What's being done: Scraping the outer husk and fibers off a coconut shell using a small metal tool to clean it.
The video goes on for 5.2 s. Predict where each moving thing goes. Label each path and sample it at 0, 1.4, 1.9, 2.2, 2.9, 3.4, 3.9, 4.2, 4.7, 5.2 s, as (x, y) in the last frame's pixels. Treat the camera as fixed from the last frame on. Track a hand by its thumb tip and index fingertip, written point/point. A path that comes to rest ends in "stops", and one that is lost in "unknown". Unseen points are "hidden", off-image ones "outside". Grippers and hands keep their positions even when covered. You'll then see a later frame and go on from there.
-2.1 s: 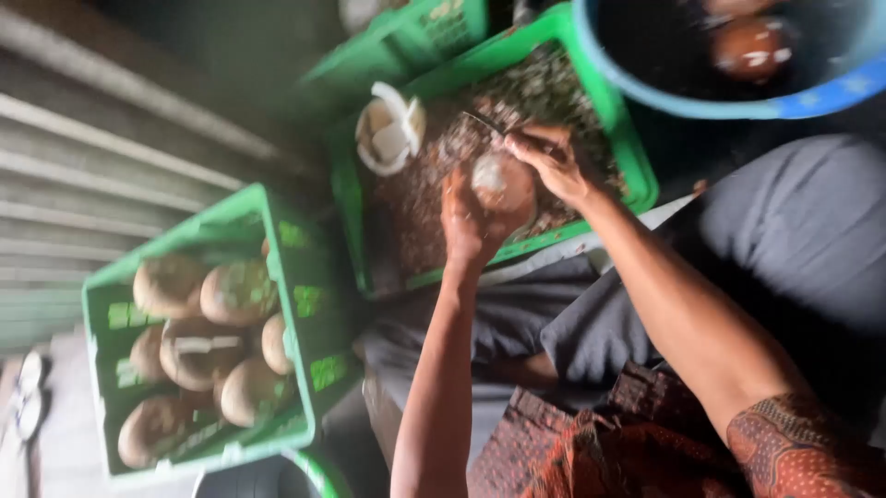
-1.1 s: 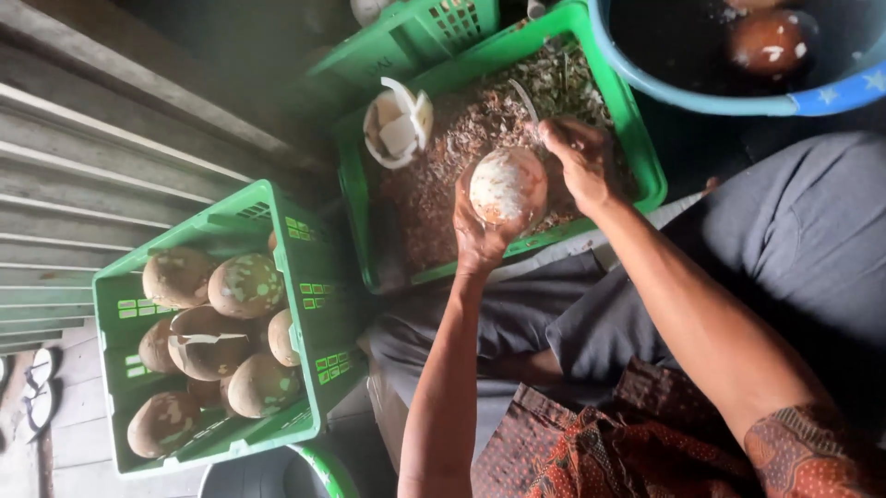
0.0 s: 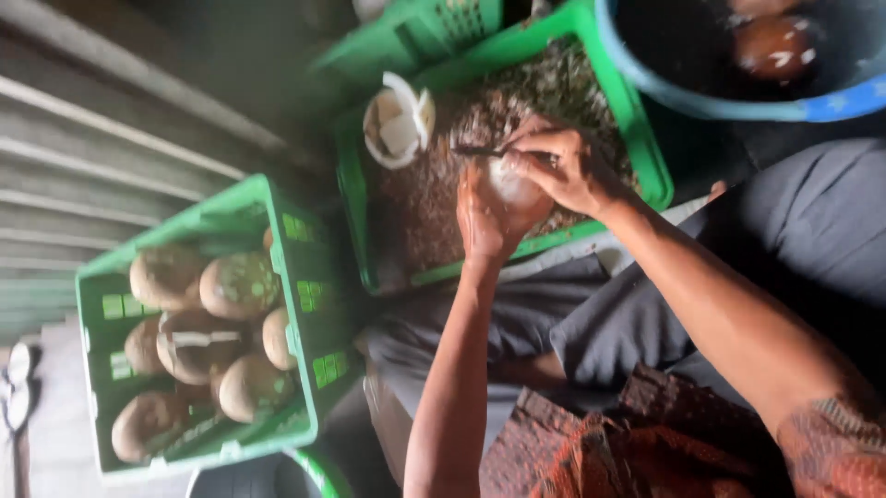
small curved metal knife: (480, 151) (507, 135) (522, 133) (536, 121) (462, 191) (496, 156) (529, 123) (533, 100) (543, 95) (469, 160)
left hand: (517, 200)/(478, 154) (538, 203)/(487, 153) (536, 201)/(479, 148) (532, 223)/(505, 139) (546, 212)/(482, 160) (550, 207)/(481, 152) (541, 209)/(488, 151) (546, 228)/(522, 123) (552, 205)/(484, 135) (552, 195)/(496, 145)
right hand: (501, 163)/(503, 161) (518, 152)/(516, 148) (530, 148)/(526, 141) (548, 144)/(546, 143) (484, 181)/(489, 177) (494, 177)/(493, 177) (550, 132)/(556, 150) (550, 117)/(551, 141) (554, 112)/(550, 118) (504, 159)/(502, 157)

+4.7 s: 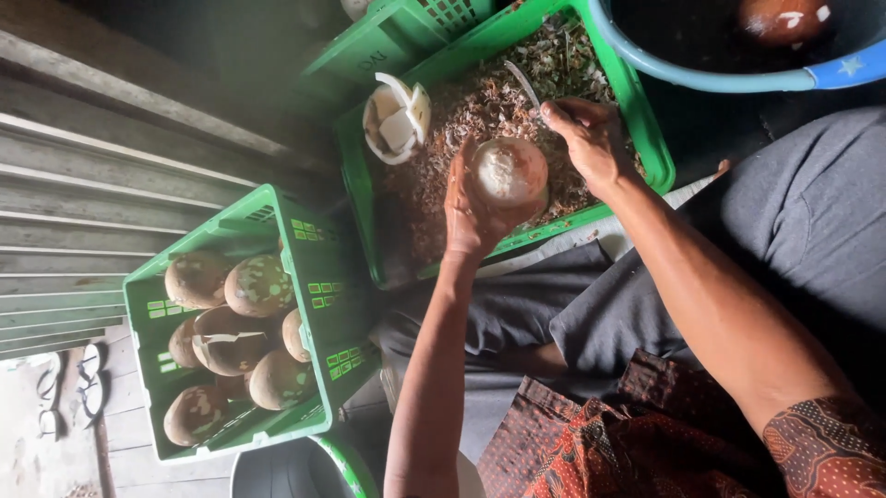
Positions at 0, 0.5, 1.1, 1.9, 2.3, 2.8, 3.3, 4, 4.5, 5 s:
small curved metal knife: (527, 89) (456, 162) (492, 123) (489, 118) (519, 110) (534, 101) (548, 89) (453, 169) (469, 130) (525, 103)
left hand: (542, 202)/(465, 138) (545, 190)/(484, 144) (535, 196)/(471, 142) (544, 187)/(487, 141) (551, 189)/(478, 141) (536, 205)/(484, 132) (542, 199)/(471, 124) (530, 180)/(476, 142) (542, 191)/(462, 141) (543, 210)/(478, 129)
right hand: (541, 106)/(537, 111) (491, 158)/(490, 156) (506, 137)/(510, 132) (508, 134)/(512, 129) (548, 132)/(545, 121) (550, 121)/(548, 127) (555, 110)/(550, 106) (481, 158)/(487, 156) (493, 134)/(495, 129) (540, 119)/(540, 116)

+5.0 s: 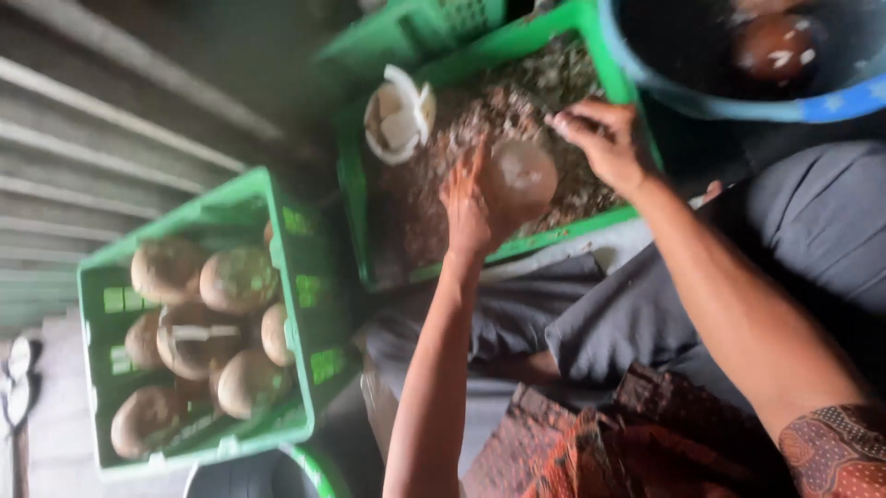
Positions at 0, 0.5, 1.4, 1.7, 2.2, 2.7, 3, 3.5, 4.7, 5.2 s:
partly peeled coconut: (521, 180) (519, 177) (512, 188) (512, 181) (513, 178) (507, 178) (500, 180) (499, 181) (515, 180) (515, 176)
small curved metal knife: (536, 111) (547, 70) (470, 158) (492, 131) (506, 120) (526, 117) (446, 158) (462, 163) (513, 123) (549, 110)
left hand: (545, 215)/(487, 132) (542, 202)/(496, 135) (548, 203)/(493, 145) (542, 199)/(484, 143) (539, 206)/(476, 145) (528, 203)/(471, 149) (533, 195)/(466, 159) (534, 198)/(482, 168) (530, 219)/(473, 157) (545, 203)/(474, 149)
right hand: (550, 126)/(549, 124) (563, 99)/(559, 91) (508, 159)/(501, 157) (506, 152)/(505, 147) (524, 137)/(526, 129) (538, 128)/(537, 128) (473, 155)/(477, 153) (490, 166)/(487, 165) (518, 144)/(524, 135) (557, 132)/(554, 131)

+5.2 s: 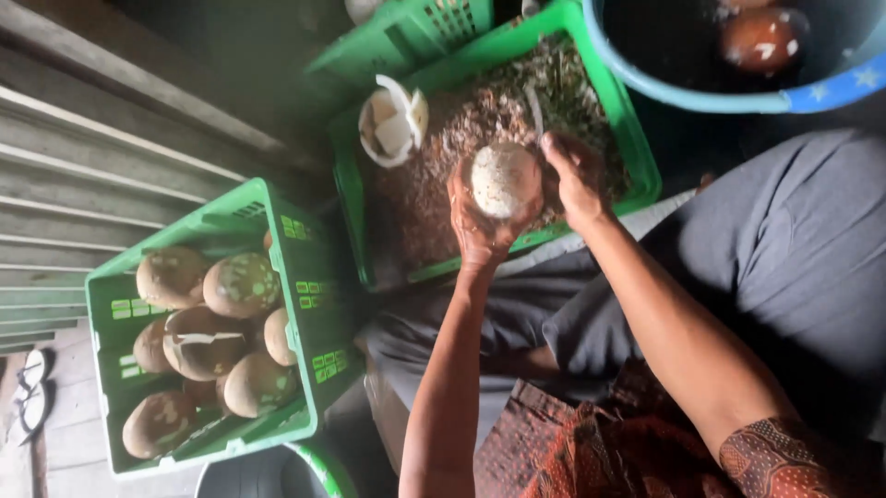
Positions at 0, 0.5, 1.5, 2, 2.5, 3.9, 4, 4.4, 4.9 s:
small curved metal knife: (536, 112) (526, 122) (507, 126) (504, 142) (473, 133) (489, 125) (499, 127) (490, 126) (438, 173)
left hand: (535, 206)/(462, 155) (525, 206)/(477, 156) (528, 196)/(461, 155) (528, 206)/(462, 153) (529, 201)/(466, 147) (530, 198)/(463, 149) (524, 190)/(462, 147) (525, 194)/(463, 150) (533, 199)/(464, 169)
right hand: (545, 134)/(542, 133) (533, 144)/(532, 141) (521, 136)/(523, 135) (507, 158)/(508, 152) (493, 143)/(487, 144) (504, 134)/(501, 138) (508, 136)/(507, 134) (500, 134)/(497, 141) (461, 169)/(462, 168)

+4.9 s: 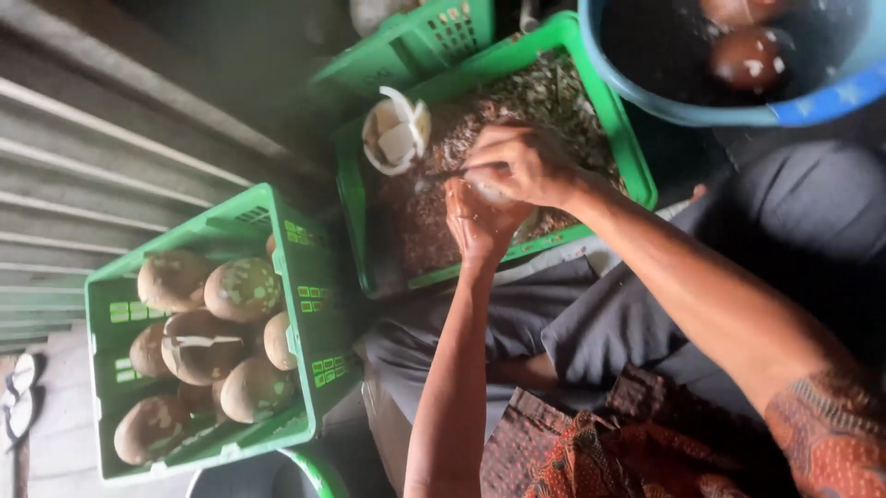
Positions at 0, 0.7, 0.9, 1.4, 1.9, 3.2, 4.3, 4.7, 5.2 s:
partly peeled coconut: (498, 194) (505, 180) (502, 181) (506, 178) (500, 173) (508, 178) stops
small curved metal knife: (443, 176) (529, 106) (500, 152) (489, 136) (506, 129) (521, 118) (498, 137) (470, 159) (523, 116)
left hand: (534, 205)/(467, 174) (530, 202)/(480, 146) (539, 197)/(484, 150) (536, 201)/(481, 152) (531, 190)/(472, 155) (537, 194)/(484, 150) (541, 184)/(482, 156) (531, 186)/(485, 157) (543, 189)/(478, 152)
right hand: (466, 173)/(467, 172) (543, 121)/(541, 132) (510, 168)/(513, 170) (514, 150)/(514, 149) (531, 133)/(530, 135) (538, 139)/(534, 147) (515, 146)/(515, 144) (503, 161)/(503, 164) (535, 137)/(528, 136)

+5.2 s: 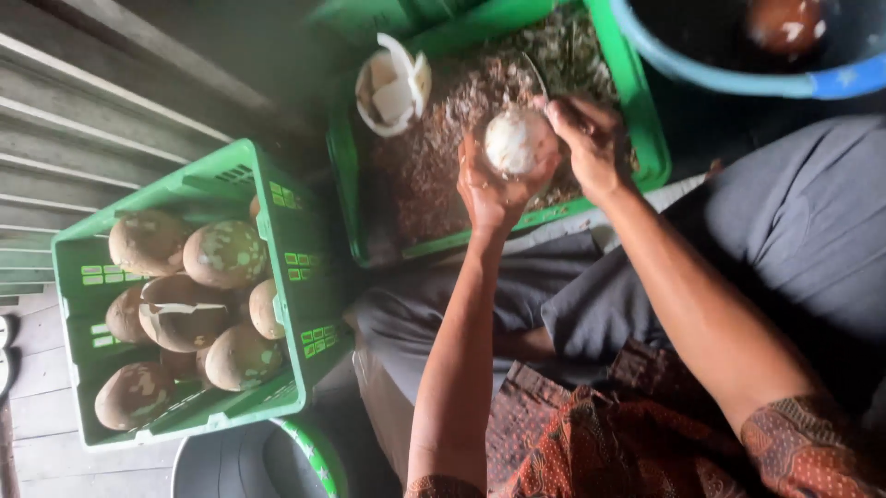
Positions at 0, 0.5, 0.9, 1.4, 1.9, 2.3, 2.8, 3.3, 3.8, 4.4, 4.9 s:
small curved metal knife: (536, 77) (556, 74) (546, 73) (529, 95) (511, 103) (509, 121) (512, 109) (549, 65) (528, 91) stops
left hand: (554, 160)/(484, 117) (554, 202)/(500, 114) (552, 189)/(493, 112) (556, 188)/(484, 114) (560, 177)/(487, 111) (558, 172)/(484, 118) (568, 182)/(486, 117) (558, 192)/(497, 104) (558, 193)/(505, 109) stops
right hand: (548, 102)/(540, 100) (564, 93)/(555, 92) (560, 93)/(555, 95) (536, 102)/(534, 108) (534, 121)/(539, 108) (530, 133)/(528, 132) (530, 125)/(529, 120) (545, 94)/(549, 94) (538, 114)/(539, 110) stops

